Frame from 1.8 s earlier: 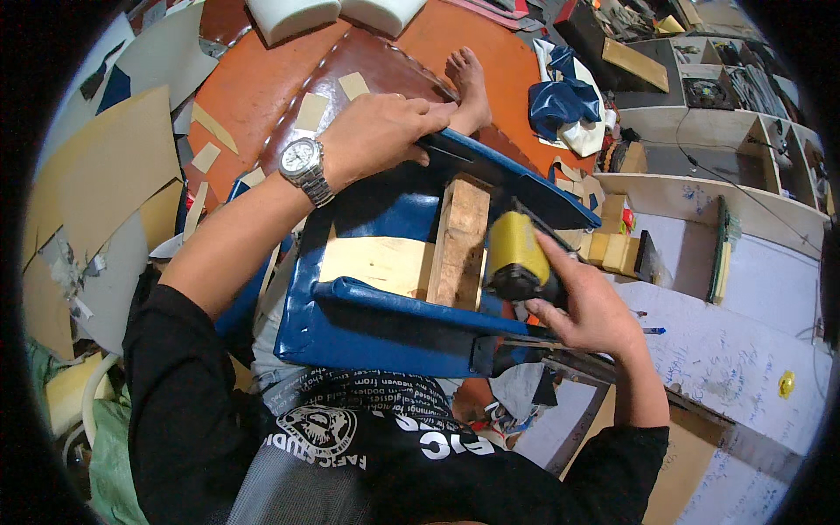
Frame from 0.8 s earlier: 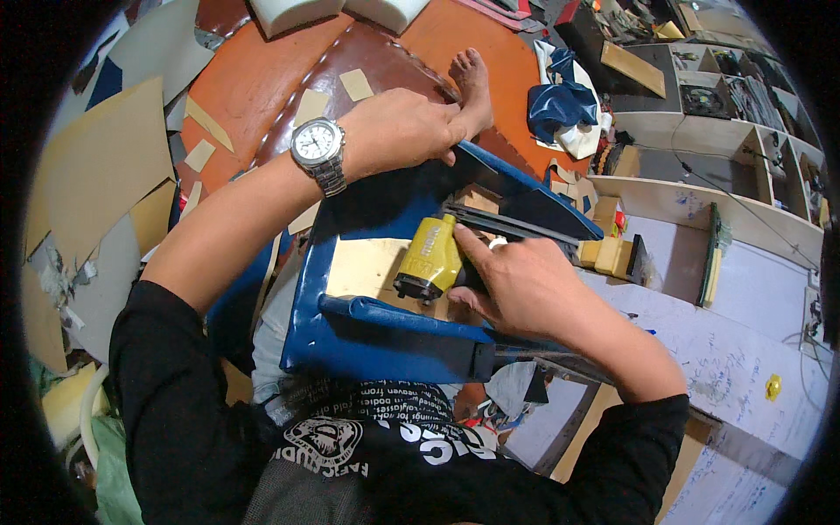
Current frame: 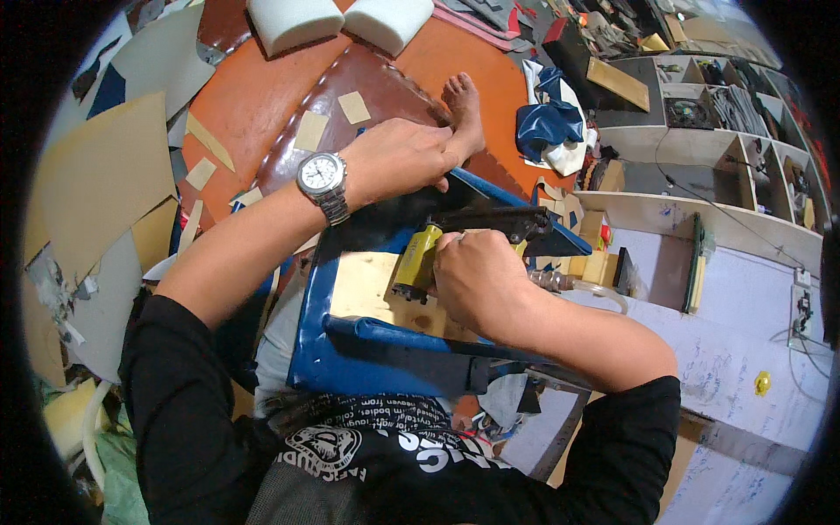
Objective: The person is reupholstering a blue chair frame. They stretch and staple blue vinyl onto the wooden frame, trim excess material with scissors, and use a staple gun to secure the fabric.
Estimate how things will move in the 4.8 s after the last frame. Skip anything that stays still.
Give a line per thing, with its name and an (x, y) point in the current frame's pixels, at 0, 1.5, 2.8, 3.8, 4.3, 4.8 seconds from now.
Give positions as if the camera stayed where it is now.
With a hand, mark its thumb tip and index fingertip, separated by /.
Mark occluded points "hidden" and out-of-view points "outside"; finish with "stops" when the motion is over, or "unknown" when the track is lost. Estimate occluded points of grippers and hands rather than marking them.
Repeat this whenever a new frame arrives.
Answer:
blue vinyl-covered wooden chair frame: (400, 289) (482, 295) (459, 286) (455, 296) (446, 295) (444, 291)
yellow and black pneumatic staple gun: (433, 252) hidden hidden hidden (528, 320) (495, 262)
left hand: (445, 185)/(440, 163) (496, 214)/(518, 203) (436, 294)/(455, 276) (508, 223)/(514, 200) (509, 221)/(519, 201) (514, 228)/(514, 206)
right hand: (443, 284)/(463, 265) (500, 254)/(525, 245) (528, 232)/(582, 229) (386, 384)/(390, 376) (509, 340)/(513, 326) (497, 287)/(498, 274)

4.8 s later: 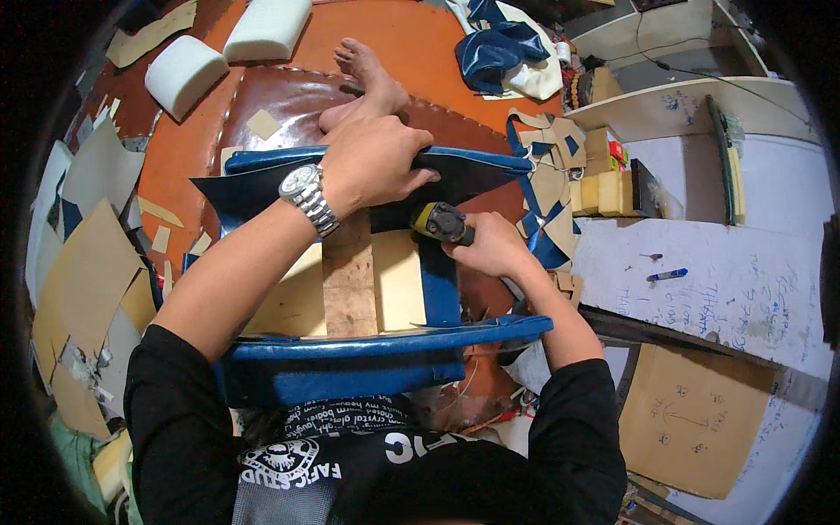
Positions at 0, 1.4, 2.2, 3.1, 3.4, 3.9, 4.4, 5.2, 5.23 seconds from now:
blue vinyl-covered wooden chair frame: (361, 278) (336, 273) (335, 276) (382, 268) (380, 272) (375, 275) (380, 268) (379, 281) (379, 282)
yellow and black pneumatic staple gun: (442, 223) (424, 215) (508, 350) hidden hidden hidden hidden hidden hidden
left hand: (427, 177)/(420, 150) (266, 255)/(267, 227) (214, 172)/(202, 140) (344, 172)/(351, 145) (357, 180)/(365, 145) (368, 177)/(382, 150) (355, 191)/(357, 174) (367, 170)/(356, 152) (366, 167)/(355, 151)
right hand: (450, 252)/(455, 236) (422, 249)/(435, 230) (505, 330)/(510, 310) (446, 193)/(472, 186) (441, 198)/(462, 179) (447, 206)/(453, 180) (444, 212)/(458, 188) (454, 177)/(471, 164) (452, 177)/(470, 164)

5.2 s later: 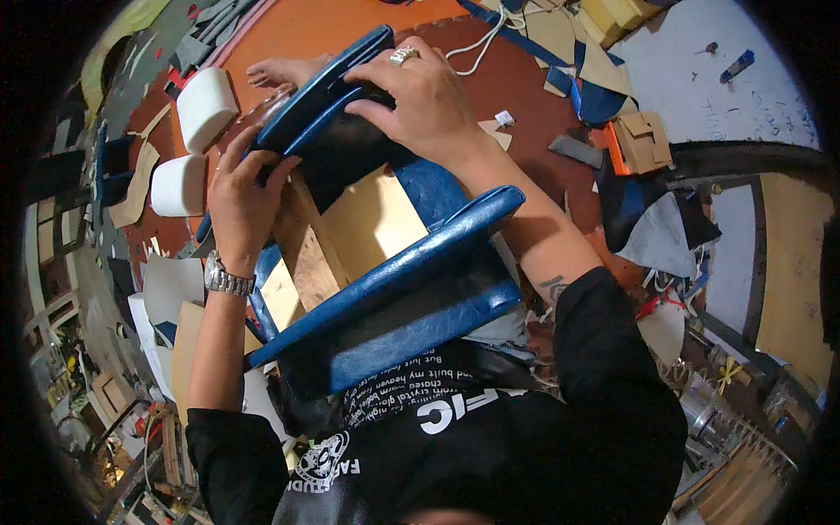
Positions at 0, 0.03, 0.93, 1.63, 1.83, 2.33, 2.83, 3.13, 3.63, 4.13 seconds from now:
metal scissors: hidden hidden hidden hidden (565, 224) (561, 223) (564, 167) (434, 111) (413, 105) (465, 105)
left hand: (291, 161)/(274, 157) (289, 160)/(273, 157) (279, 166)/(270, 159) (334, 116)/(308, 79) (346, 132)/(318, 96) (347, 185)/(328, 139) (321, 123)/(312, 121) (320, 130)/(322, 120) (324, 121)/(326, 112) (326, 124)/(322, 105)
right hand: (351, 106)/(355, 82) (349, 108)/(355, 83) (354, 101)/(351, 90) (519, 114)/(528, 111) (543, 241)/(562, 228) (549, 246)/(572, 225) (541, 178)/(554, 156) (458, 152)/(459, 100) (428, 142)/(429, 101) (431, 116)/(452, 100)

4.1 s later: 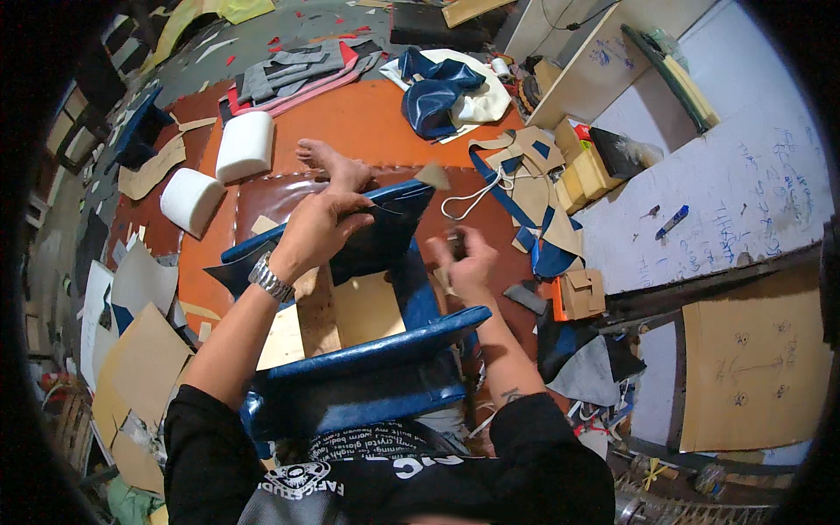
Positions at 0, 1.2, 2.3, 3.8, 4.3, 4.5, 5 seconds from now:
yellow and black pneumatic staple gun: hidden hidden hidden hidden (449, 291) (418, 296) (420, 273)
metal scissors: (455, 244) (527, 291) stops
left hand: (367, 222)/(367, 207) (339, 252)/(341, 219) (322, 235)/(312, 223) (382, 214)/(377, 190) (386, 215)/(383, 189) stops
right hand: (432, 245)/(449, 237) (393, 249)/(388, 233) (382, 214)/(387, 207) (471, 397)/(480, 389) (450, 314)/(454, 277) (431, 313)/(423, 277) (426, 292)/(434, 261)

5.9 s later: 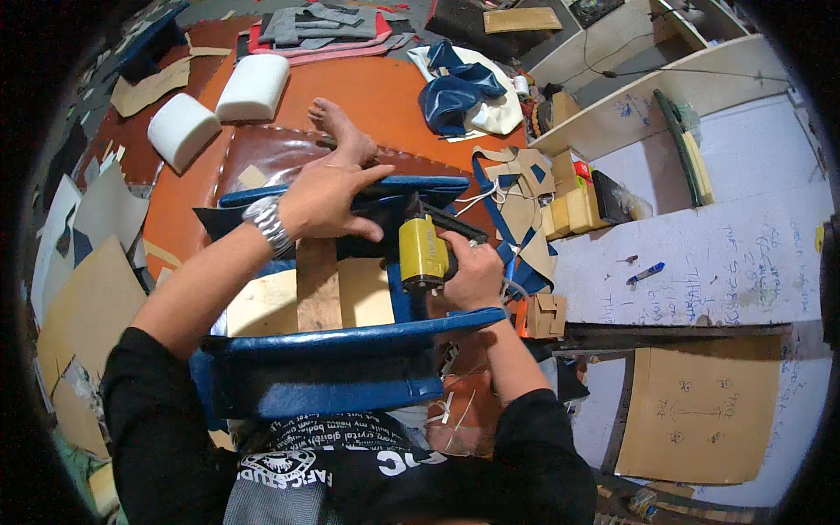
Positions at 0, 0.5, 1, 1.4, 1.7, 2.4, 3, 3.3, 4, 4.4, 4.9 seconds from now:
blue vinyl-covered wooden chair frame: (335, 299) (328, 301) (321, 300) (325, 301) (305, 301) (290, 301) (296, 300) (298, 300) (300, 305) (298, 306) (308, 305)
yellow and black pneumatic staple gun: (429, 247) (433, 257) (408, 253) (379, 250) (374, 251) (328, 292) stops
left hand: (374, 221)/(388, 166) (348, 206)/(347, 171) (345, 205)/(352, 175) (348, 203)/(357, 171) (321, 172)/(328, 143) (220, 226)/(211, 214) (228, 234)/(226, 214) (220, 237)/(224, 225) (241, 226)/(234, 218) (265, 217)/(255, 176) (281, 204)/(277, 180)
right hand: (440, 261)/(441, 235) (472, 270)/(460, 235) (453, 279)/(437, 233) (433, 258)/(425, 235) (425, 276)/(413, 235) (327, 226)/(305, 209) (304, 220)/(283, 201) (303, 226)/(290, 213) (299, 219)/(305, 205) (294, 209)/(308, 181) (440, 317)/(429, 262)

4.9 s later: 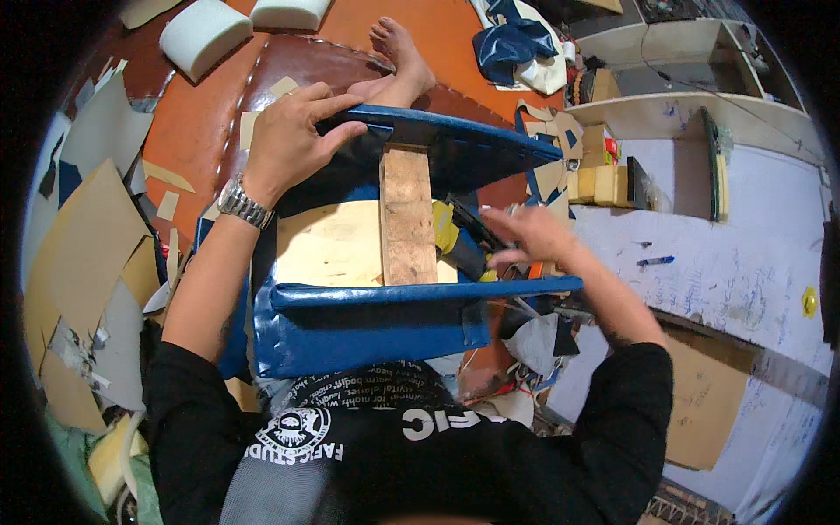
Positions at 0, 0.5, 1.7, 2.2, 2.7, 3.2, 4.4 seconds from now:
yellow and black pneumatic staple gun: (462, 239) (460, 236) (345, 190) (311, 196) (615, 254) (600, 359) outside
left hand: (361, 127)/(357, 99) (361, 131)/(355, 103) (311, 142)/(293, 124) (311, 138)/(292, 141) (193, 217)/(198, 216) (202, 307)/(193, 312) (536, 492)/(568, 440)
right hand: (493, 268)/(487, 212) (470, 272)/(462, 210) (446, 216)/(443, 166) (420, 211)/(407, 161) (622, 244)/(618, 254) (616, 333)/(600, 337) (633, 406)/(628, 406)

